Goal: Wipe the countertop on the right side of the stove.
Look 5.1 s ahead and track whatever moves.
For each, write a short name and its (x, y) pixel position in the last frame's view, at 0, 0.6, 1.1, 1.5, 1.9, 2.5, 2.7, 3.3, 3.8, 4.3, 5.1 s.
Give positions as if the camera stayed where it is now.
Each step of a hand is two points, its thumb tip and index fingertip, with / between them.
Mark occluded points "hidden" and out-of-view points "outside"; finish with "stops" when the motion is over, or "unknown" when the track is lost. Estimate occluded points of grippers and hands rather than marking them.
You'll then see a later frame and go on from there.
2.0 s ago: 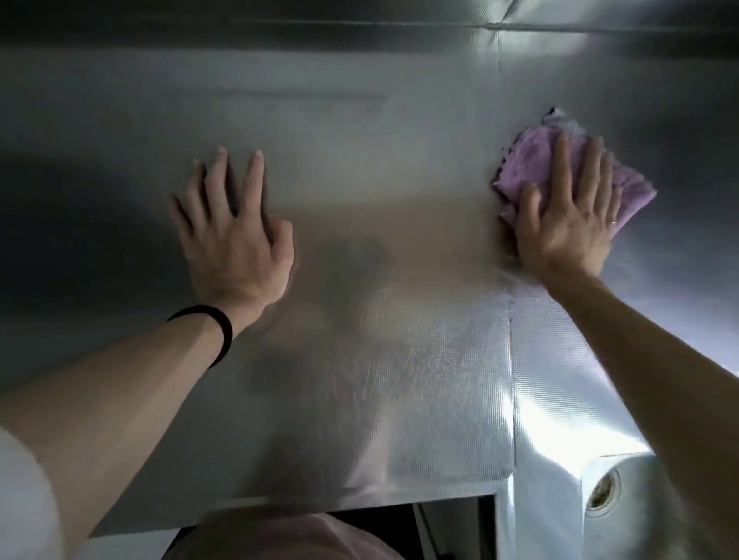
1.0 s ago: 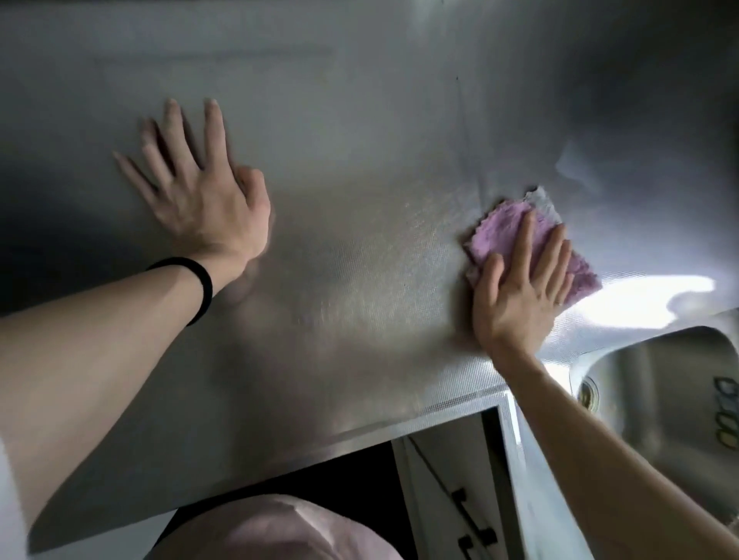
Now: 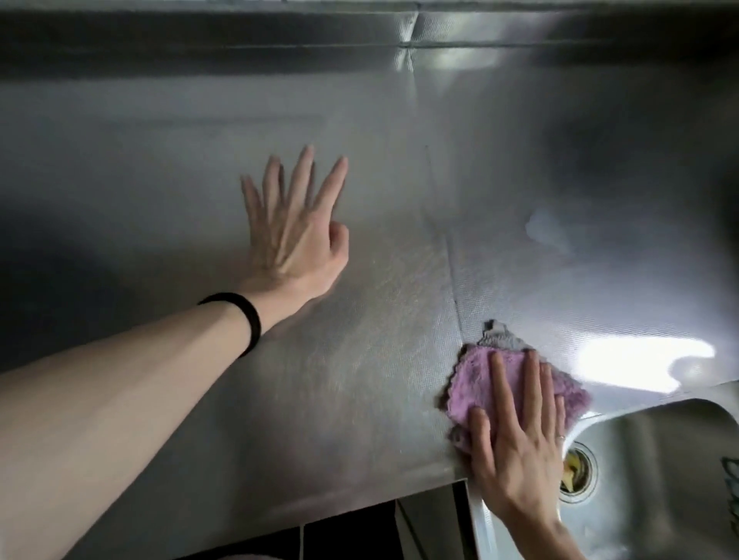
pink cleaning cloth: (513, 387) (470, 165) (464, 162) (475, 248) (478, 76) (495, 308) (501, 162) (510, 256) (497, 338) (616, 331) (603, 339)
left hand: (331, 227)/(335, 161) (388, 190)/(382, 133) (384, 196)/(380, 142) (385, 196)/(380, 141) (384, 196)/(377, 142) (381, 197)/(378, 142) (381, 192)/(377, 139) (379, 196)/(379, 139) (477, 213)/(489, 160) (559, 265)/(589, 221) (566, 262)/(591, 218)
right hand: (480, 407)/(499, 356) (439, 186)/(449, 139) (431, 183)/(448, 136) (440, 276)/(453, 225) (452, 85)/(464, 47) (462, 333)/(466, 283) (472, 185)/(478, 138) (474, 280)/(499, 233) (455, 363)/(491, 309) (580, 342)/(608, 302) (562, 356)/(592, 312)

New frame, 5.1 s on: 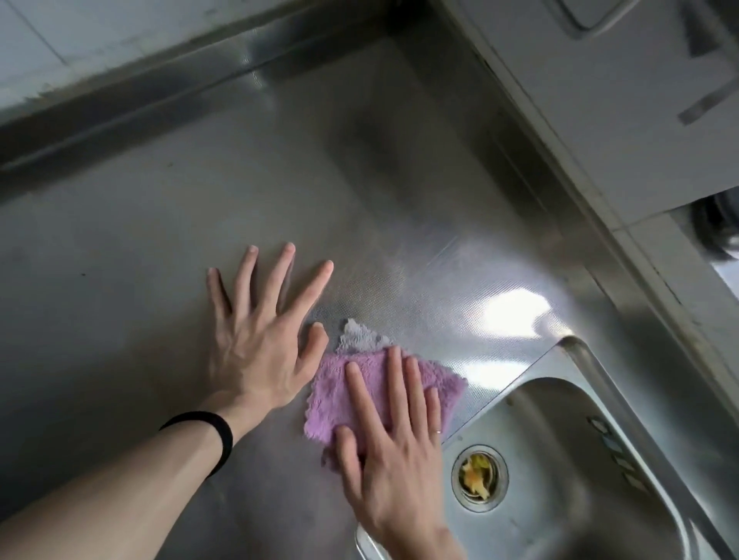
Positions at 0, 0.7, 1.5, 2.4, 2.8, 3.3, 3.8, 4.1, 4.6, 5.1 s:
pink cleaning cloth: (379, 390) (383, 304) (394, 211) (319, 205) (403, 66) (213, 153) (456, 144) (409, 218) (486, 272) (436, 367)
left hand: (312, 322)/(319, 262) (315, 327)/(320, 266) (315, 330)/(323, 268) (319, 347)/(327, 283) (321, 347)/(331, 270) (319, 338)/(321, 283) (314, 329)/(321, 264) (312, 326)/(318, 269) (309, 321)/(320, 261) (317, 324)/(322, 264)
right hand: (342, 430)/(355, 367) (349, 342)/(358, 285) (363, 241)/(366, 194) (299, 253)/(282, 203) (380, 106)/(383, 49) (178, 191)/(164, 135) (429, 152)/(443, 119) (377, 244)/(394, 200) (453, 286)/(475, 247) (396, 378)/(424, 336)

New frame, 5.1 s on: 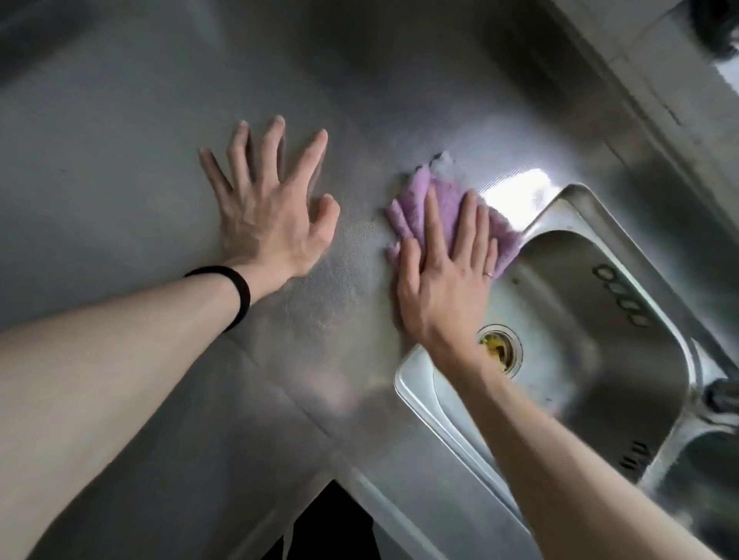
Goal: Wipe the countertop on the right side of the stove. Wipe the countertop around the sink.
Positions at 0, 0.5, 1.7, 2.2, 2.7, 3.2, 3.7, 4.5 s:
pink cleaning cloth: (450, 222) (340, 402) (490, 510) (407, 420) outside outside outside outside
left hand: (323, 200)/(317, 137) (326, 328)/(355, 275) (333, 342)/(356, 276) (335, 342)/(356, 275) (485, 511)/(513, 444) (497, 522)/(492, 479) (500, 524)/(494, 479) (496, 516)/(491, 473)
right hand: (411, 241)/(434, 196) (298, 428)/(323, 374) (465, 503)/(491, 469) (373, 408)/(411, 371) outside outside outside/(607, 533) outside

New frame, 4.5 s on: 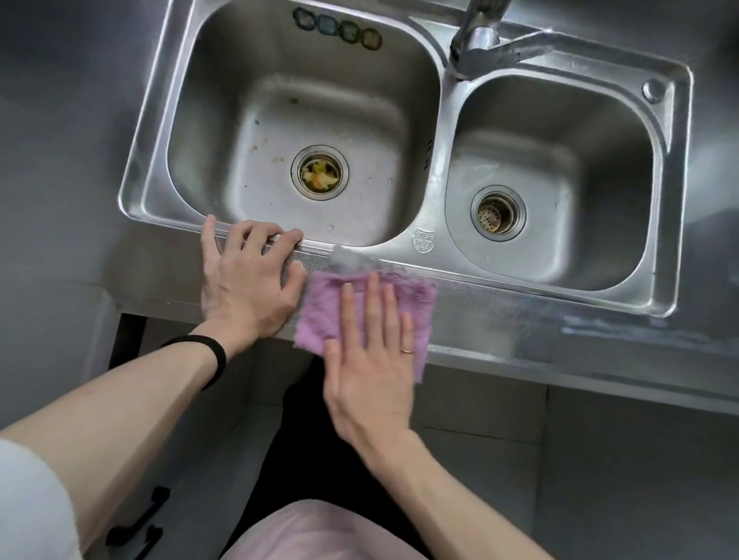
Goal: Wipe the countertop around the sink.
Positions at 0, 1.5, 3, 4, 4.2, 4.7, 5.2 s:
pink cleaning cloth: (367, 314) (399, 311) (672, 325) (663, 367) outside outside outside
left hand: (294, 260)/(293, 239) (291, 262)/(291, 241) (528, 296)/(511, 289) (527, 297)/(509, 287) (533, 299)/(511, 287) (626, 303)/(597, 295) (623, 305)/(598, 295)
right hand: (337, 338)/(358, 288) (374, 311)/(416, 273) (645, 332)/(674, 295) (634, 384)/(658, 337) (722, 400)/outside outside outside

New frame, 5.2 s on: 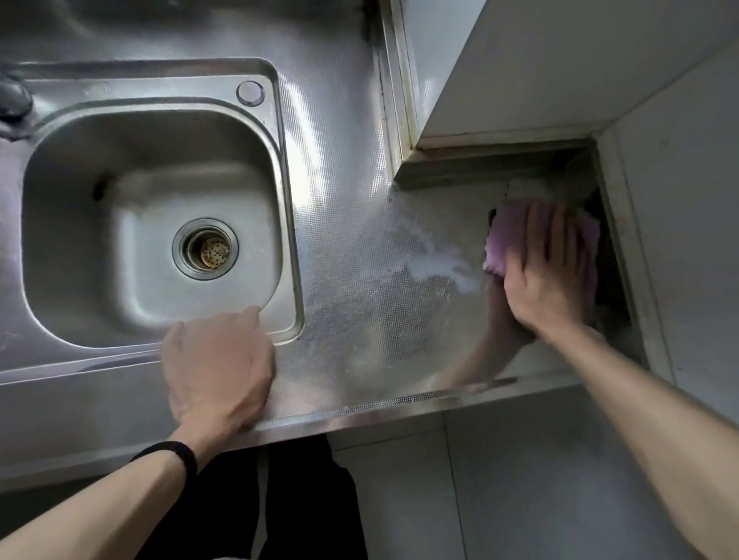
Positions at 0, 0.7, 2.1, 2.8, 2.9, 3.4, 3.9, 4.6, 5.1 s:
pink cleaning cloth: (540, 246) (516, 293) (367, 229) (358, 384) (345, 325) (325, 207) (333, 258) (319, 246) (330, 110)
right hand: (521, 249)/(546, 212) (485, 307)/(506, 261) (333, 243)/(343, 192) (326, 411)/(329, 357) (314, 346)/(317, 297) (294, 234)/(305, 168) (299, 280)/(336, 214) (288, 266)/(314, 213) (300, 125)/(312, 75)

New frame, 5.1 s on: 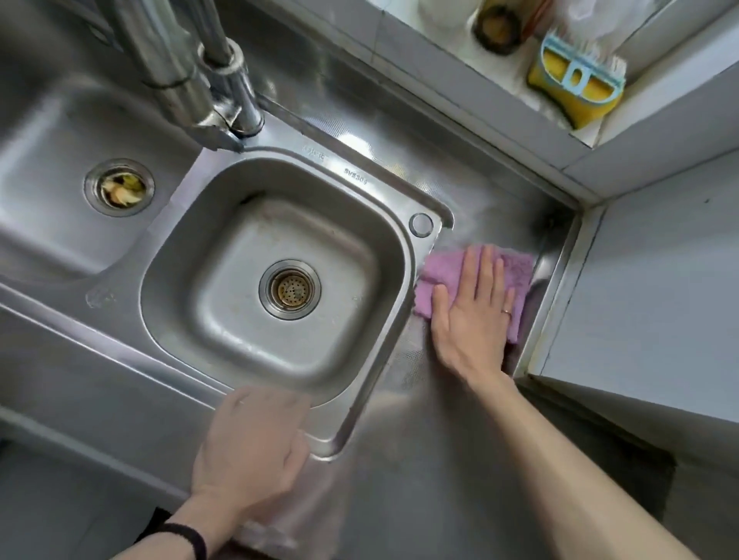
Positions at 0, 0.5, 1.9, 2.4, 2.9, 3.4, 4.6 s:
pink cleaning cloth: (476, 286) (457, 196) (430, 214) (304, 104) (453, 209) (345, 136) (181, 172)
left hand: (294, 435)/(298, 407) (298, 434)/(300, 406) (106, 329)/(104, 279) (107, 328)/(106, 273) (101, 327)/(104, 274) (101, 330)/(107, 276) (106, 335)/(107, 282)
right hand: (445, 283)/(478, 248) (426, 205)/(446, 159) (404, 212)/(424, 182) (271, 119)/(276, 65) (432, 221)/(448, 208) (320, 144)/(328, 104) (162, 200)/(159, 177)

